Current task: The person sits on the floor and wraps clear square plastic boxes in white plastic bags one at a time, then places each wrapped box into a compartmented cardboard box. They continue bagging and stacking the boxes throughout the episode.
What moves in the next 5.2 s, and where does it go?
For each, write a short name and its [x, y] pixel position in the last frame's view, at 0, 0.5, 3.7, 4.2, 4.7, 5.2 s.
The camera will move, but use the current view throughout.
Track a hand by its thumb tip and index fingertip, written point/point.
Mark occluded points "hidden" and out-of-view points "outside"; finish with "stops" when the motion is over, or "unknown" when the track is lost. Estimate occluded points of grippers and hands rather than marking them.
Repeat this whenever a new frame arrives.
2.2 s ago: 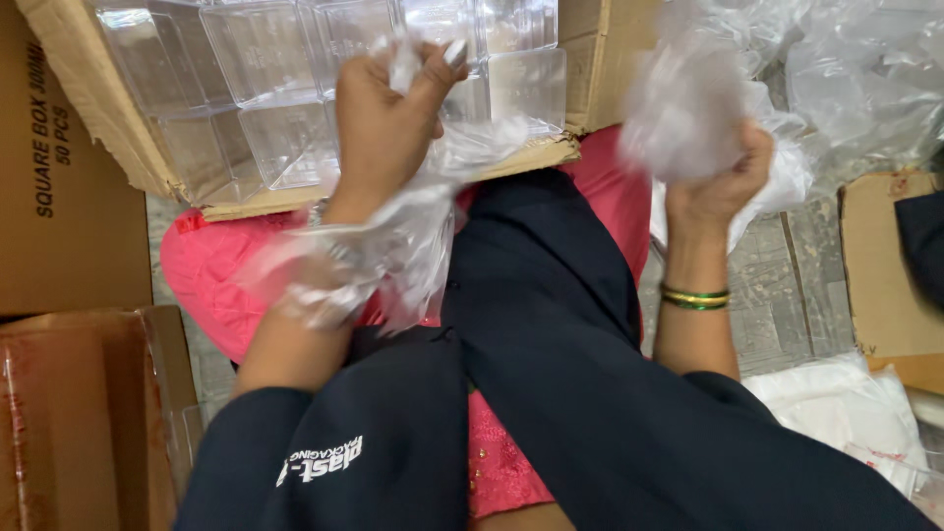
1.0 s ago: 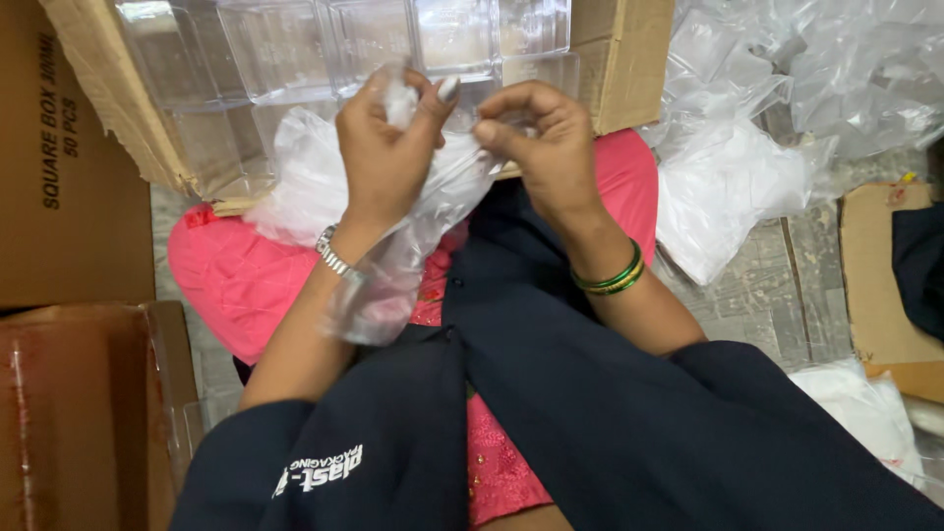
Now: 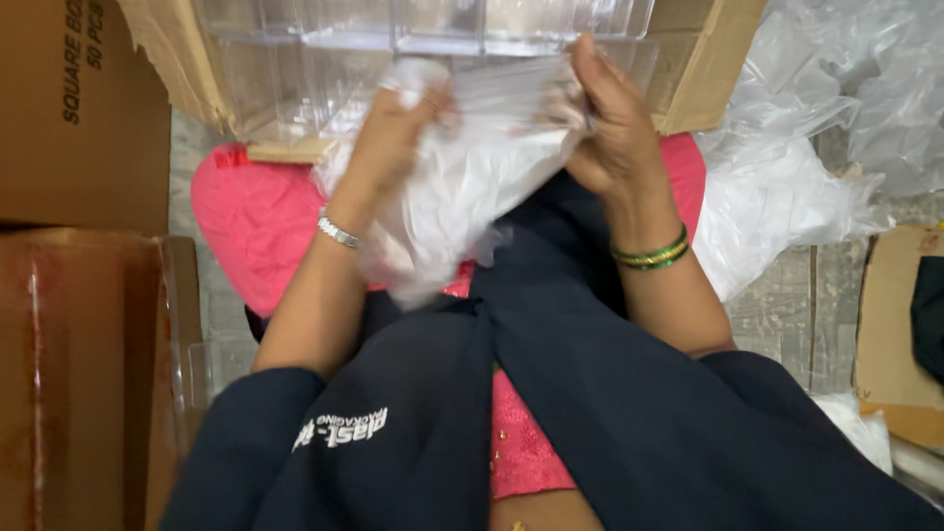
bunch of white plastic bags: [376, 148] [394, 159] [412, 175] [435, 182] [436, 162] [433, 177]
thin translucent plastic bag: [465, 170] outside hidden hidden hidden hidden
left hand: [439, 72]/[445, 87] outside [399, 75]/[400, 60] [456, 80]/[450, 34] [451, 74]/[437, 25] [460, 91]/[446, 69]

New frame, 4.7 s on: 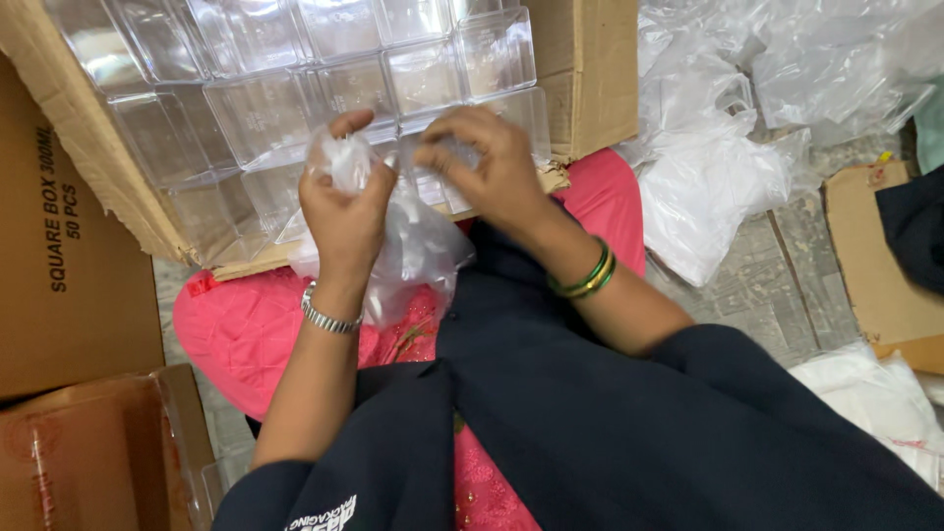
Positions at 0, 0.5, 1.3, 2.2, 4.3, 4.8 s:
bunch of white plastic bags: [395, 236] [395, 250] [385, 250] [412, 249] [404, 240] [380, 232]
thin translucent plastic bag: hidden [432, 222] [448, 229] [484, 207] hidden hidden
left hand: [388, 160]/[365, 125] [398, 172]/[382, 157] [395, 171]/[403, 168] [425, 144]/[433, 160] [392, 174]/[387, 170] [368, 171]/[356, 155]
right hand: [423, 175]/[427, 144] [436, 174]/[432, 168] [521, 108]/[524, 119] [489, 171]/[461, 158] [449, 74]/[461, 24] [419, 163]/[410, 118]

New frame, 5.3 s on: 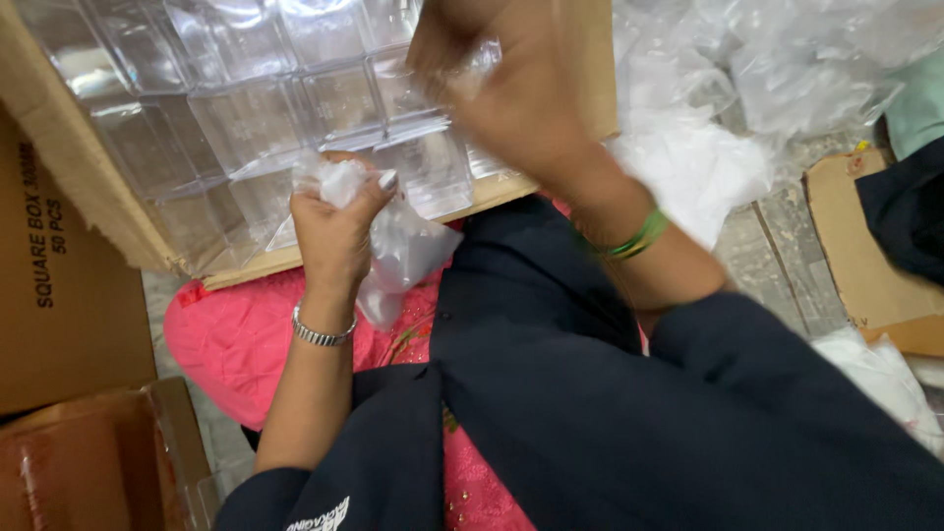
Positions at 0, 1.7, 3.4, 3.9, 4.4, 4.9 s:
bunch of white plastic bags: [391, 236] [392, 263] [403, 245] [399, 248] [412, 244] [408, 259]
left hand: [387, 180]/[371, 173] [372, 171]/[361, 146] [383, 162]/[390, 169] [388, 184]/[376, 174] [389, 172]/[371, 159] [413, 185]/[401, 171]
right hand: [398, 93]/[423, 17] [469, 132]/[463, 111] unknown

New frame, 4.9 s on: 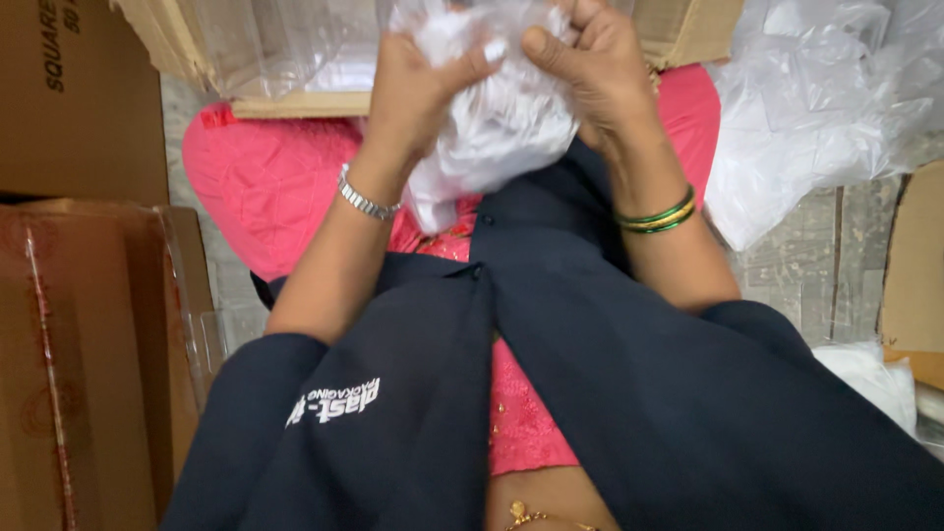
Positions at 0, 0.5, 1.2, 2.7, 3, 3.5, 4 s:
bunch of white plastic bags: [457, 140] [451, 118] [424, 84] [459, 126] [422, 116] [378, 134] [400, 108]
thin translucent plastic bag: [509, 96] [501, 120] [490, 127] [802, 80] hidden hidden hidden
thin translucent plastic bag: hidden hidden hidden [483, 194] [448, 197] [420, 169] [433, 143]
left hand: [488, 50]/[477, 28] [480, 39]/[465, 31] [453, 25]/[454, 26] [522, 73]/[505, 71] [452, 62]/[436, 53] [379, 36]/[356, 40] [378, 24]/[378, 33]
right hand: [534, 41]/[537, 18] [559, 24]/[543, 59] outside [880, 53]/[871, 51] [896, 35]/[898, 49] unknown

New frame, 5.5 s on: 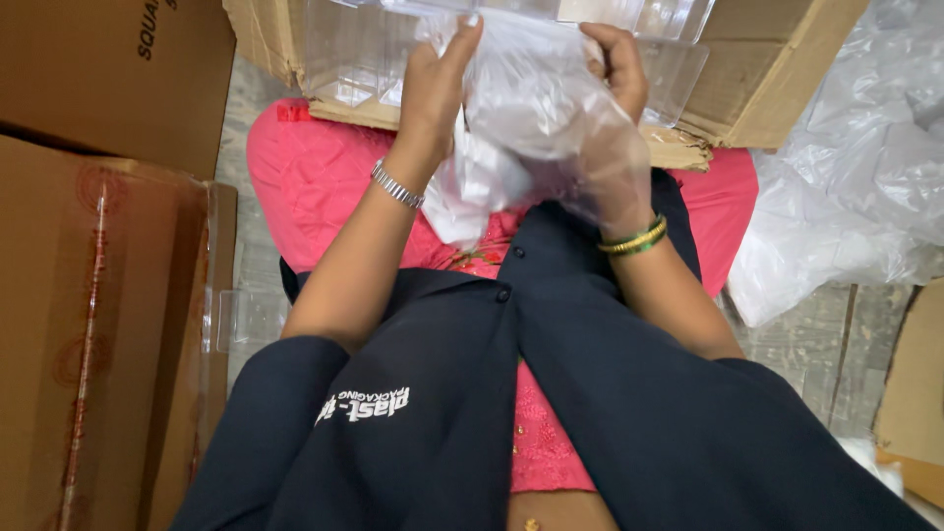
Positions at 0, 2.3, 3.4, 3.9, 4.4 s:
bunch of white plastic bags: [469, 177] [471, 159] [480, 167] [459, 169] [455, 198]
thin translucent plastic bag: hidden hidden hidden [521, 150] [526, 180]
left hand: [476, 22]/[469, 57] [477, 81]/[483, 98] [511, 105]/[502, 87] [492, 117]/[478, 105] [456, 110]/[471, 114]
right hand: [569, 62]/[581, 37] [545, 99]/[561, 98] [524, 125]/[529, 108] [564, 100]/[580, 89] [622, 78]/[601, 92]

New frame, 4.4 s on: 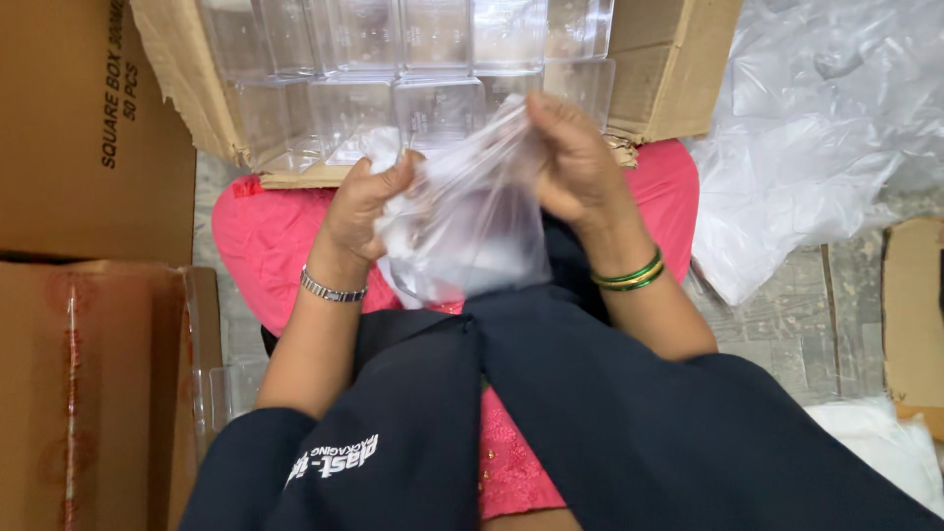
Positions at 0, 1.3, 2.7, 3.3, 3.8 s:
bunch of white plastic bags: [413, 236] [396, 251] [405, 205] [372, 214] [394, 224]
thin translucent plastic bag: [475, 207] [270, 144] [451, 82] [493, 150] [525, 307]
clear square plastic box: [440, 118] [440, 118] [450, 127] [491, 187] [535, 294]
left hand: [398, 156]/[413, 157] [387, 149]/[387, 153] [384, 95]/[399, 112] [433, 124]/[433, 154] [496, 193]/[478, 201]
right hand: [538, 100]/[523, 116] [556, 170]/[539, 165] [503, 110]/[496, 95] [532, 147]/[492, 129] [544, 272]/[511, 244]

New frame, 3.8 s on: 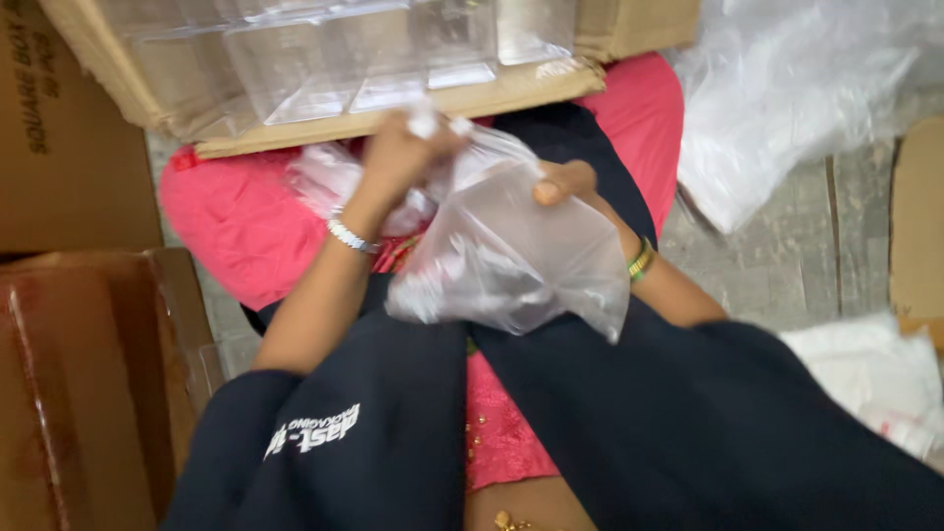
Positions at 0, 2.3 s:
bunch of white plastic bags: [361, 177] [417, 191]
left hand: [467, 130]/[449, 142] [495, 159]/[482, 144]

